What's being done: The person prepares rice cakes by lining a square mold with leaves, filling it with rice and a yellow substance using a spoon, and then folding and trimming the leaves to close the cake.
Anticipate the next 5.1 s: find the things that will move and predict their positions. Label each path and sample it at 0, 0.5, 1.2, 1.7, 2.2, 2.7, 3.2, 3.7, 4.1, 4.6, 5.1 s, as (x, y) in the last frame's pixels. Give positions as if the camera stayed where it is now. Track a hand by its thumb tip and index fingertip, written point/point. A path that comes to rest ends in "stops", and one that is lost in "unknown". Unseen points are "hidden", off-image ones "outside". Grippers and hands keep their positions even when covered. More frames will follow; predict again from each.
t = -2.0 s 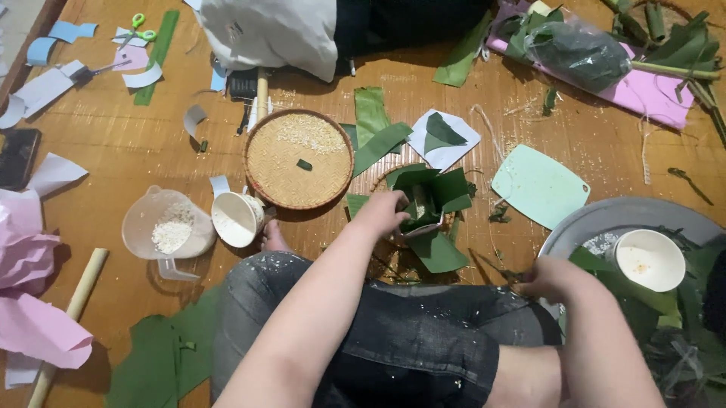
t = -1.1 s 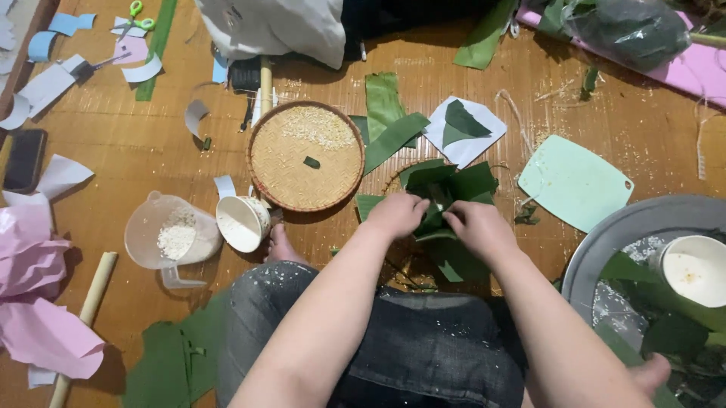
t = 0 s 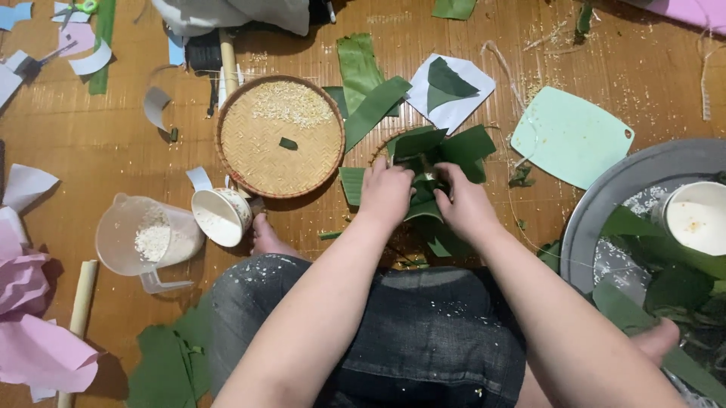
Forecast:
left hand: (411, 190)/(408, 185) (412, 191)/(409, 186) (411, 194)/(407, 191) (411, 192)/(414, 180) (420, 196)/(426, 183) (424, 189)/(422, 178) (404, 203)/(405, 162) (414, 184)/(400, 163) (386, 190)/(383, 188) (382, 193)/(378, 193) (388, 208)/(381, 212)
right hand: (438, 196)/(438, 166) (444, 193)/(431, 179) (440, 188)/(440, 183) (439, 188)/(436, 182) (470, 156)/(492, 147) (445, 187)/(453, 185) (419, 202)/(409, 192) (420, 206)/(408, 187) (420, 208)/(409, 199) stops

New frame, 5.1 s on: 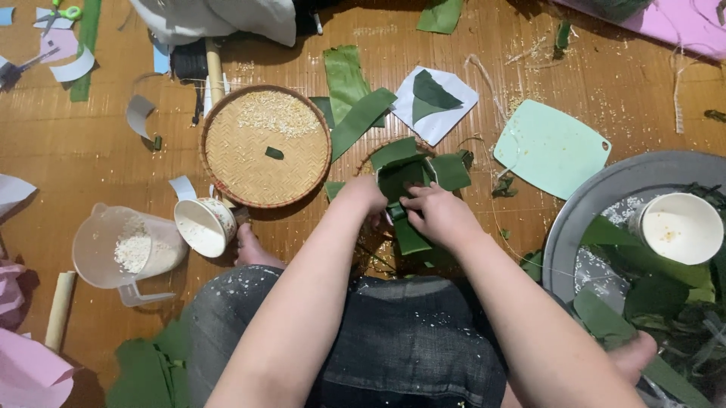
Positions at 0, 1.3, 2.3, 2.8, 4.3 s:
left hand: (383, 211)/(375, 214) (392, 204)/(375, 209) (400, 179)/(411, 143) (409, 222)/(419, 199) (398, 194)/(390, 159)
right hand: (413, 212)/(404, 205) (413, 214)/(402, 205) (409, 218)/(404, 210) (430, 285)/(417, 233) (410, 221)/(408, 191)

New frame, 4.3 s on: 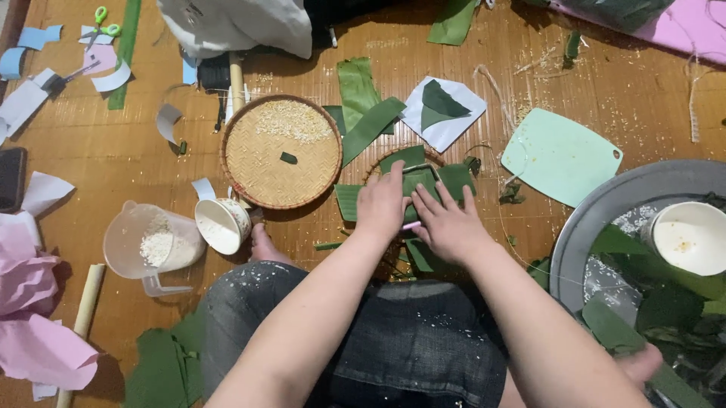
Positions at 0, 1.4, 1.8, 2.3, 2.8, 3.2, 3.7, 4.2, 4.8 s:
left hand: (406, 199)/(399, 164) (363, 180)/(361, 200) (389, 234)/(377, 223) (389, 227)/(370, 206) (371, 249)/(343, 232) (365, 174)/(395, 180) (402, 191)/(381, 186) (413, 188)/(385, 189) (419, 188)/(391, 187)
right hand: (417, 225)/(416, 196) (406, 234)/(403, 186) (409, 235)/(403, 185) (410, 235)/(403, 185) (405, 231)/(402, 184) (410, 232)/(402, 183) (405, 234)/(404, 187) (405, 236)/(413, 203) (402, 236)/(410, 198)

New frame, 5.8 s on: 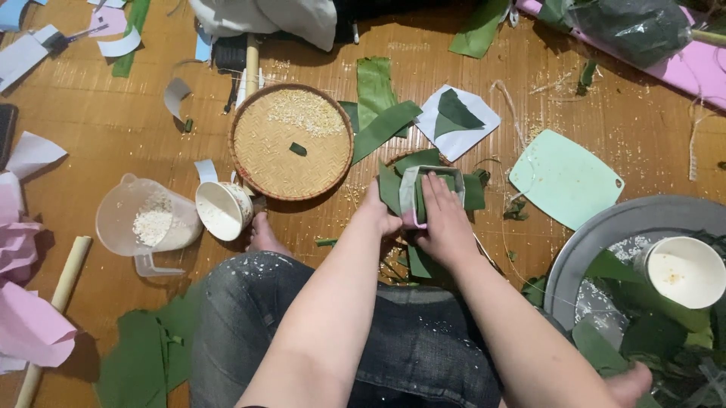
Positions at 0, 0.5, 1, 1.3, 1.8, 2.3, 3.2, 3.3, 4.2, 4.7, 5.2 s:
left hand: (381, 155)/(403, 174) (379, 156)/(403, 174) (350, 181)/(374, 193) (348, 185)/(372, 198) (354, 188)/(377, 200) (358, 186)/(382, 198) (362, 191)/(387, 203) (386, 171)/(413, 185) (401, 151)/(416, 172) (404, 177)/(378, 198) (420, 190)/(386, 175)
right hand: (423, 239)/(426, 176) (425, 238)/(422, 177) (427, 238)/(424, 177) (426, 236)/(425, 174) (413, 222)/(416, 171) (414, 230)/(409, 175) (403, 221)/(407, 173) (400, 226)/(406, 178) (404, 233)/(411, 210) (419, 221)/(420, 215) (435, 210)/(433, 204)

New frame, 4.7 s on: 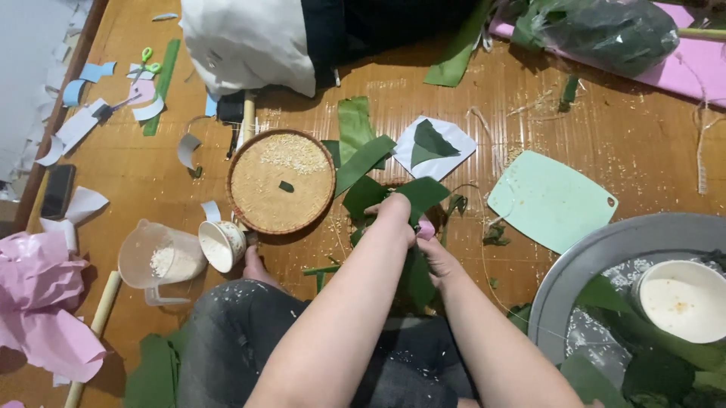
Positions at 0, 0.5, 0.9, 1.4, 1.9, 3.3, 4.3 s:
leaf-wrapped rice cake in square mold: (408, 218) (403, 224) (404, 222) (407, 220) (413, 226) (409, 227) (422, 224)
left hand: (390, 197)/(369, 218) (399, 210)/(370, 197) (403, 213)/(392, 187) (406, 210)/(389, 186) (403, 226)/(390, 196) (388, 217)/(384, 237) (390, 240)/(388, 245)
right hand: (403, 240)/(406, 234) (419, 229)/(419, 222) (428, 220)/(426, 217) (434, 211)/(434, 211) (444, 194)/(443, 199) (408, 265)/(401, 251) (524, 304)/(539, 291)

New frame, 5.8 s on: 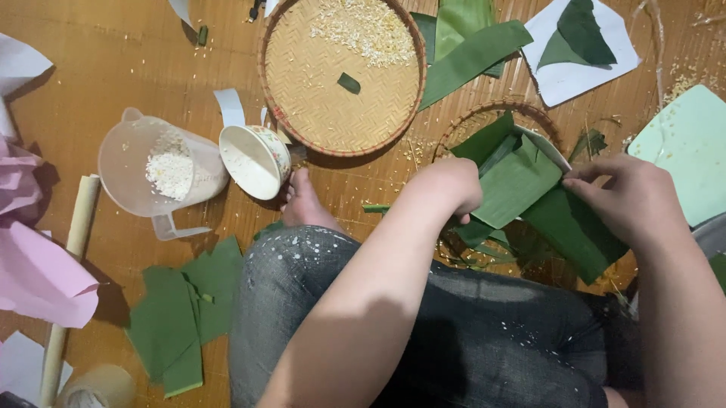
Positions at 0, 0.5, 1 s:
right hand: (576, 192)/(578, 183) (563, 190)/(570, 184) (561, 201)/(564, 191)

